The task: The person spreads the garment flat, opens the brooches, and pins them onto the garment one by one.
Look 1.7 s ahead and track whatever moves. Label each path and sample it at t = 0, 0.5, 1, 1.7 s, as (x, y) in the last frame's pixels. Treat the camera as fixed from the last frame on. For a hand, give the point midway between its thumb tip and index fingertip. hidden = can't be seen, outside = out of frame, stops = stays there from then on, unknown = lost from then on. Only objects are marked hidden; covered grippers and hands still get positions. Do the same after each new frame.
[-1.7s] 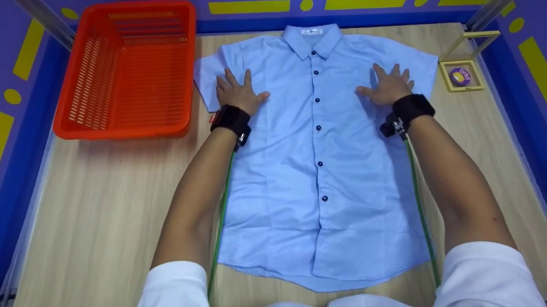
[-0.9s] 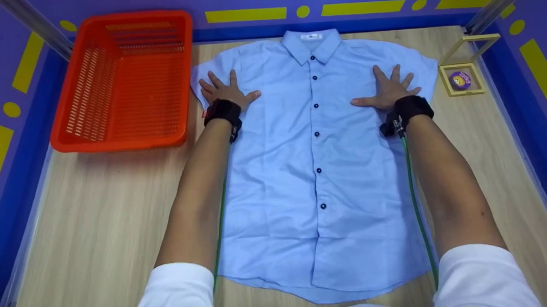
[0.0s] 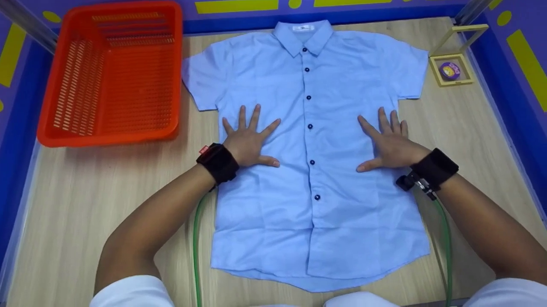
left hand: (283, 146) (286, 138) (289, 137) unknown
right hand: (361, 146) (385, 112) (448, 70) (456, 74)

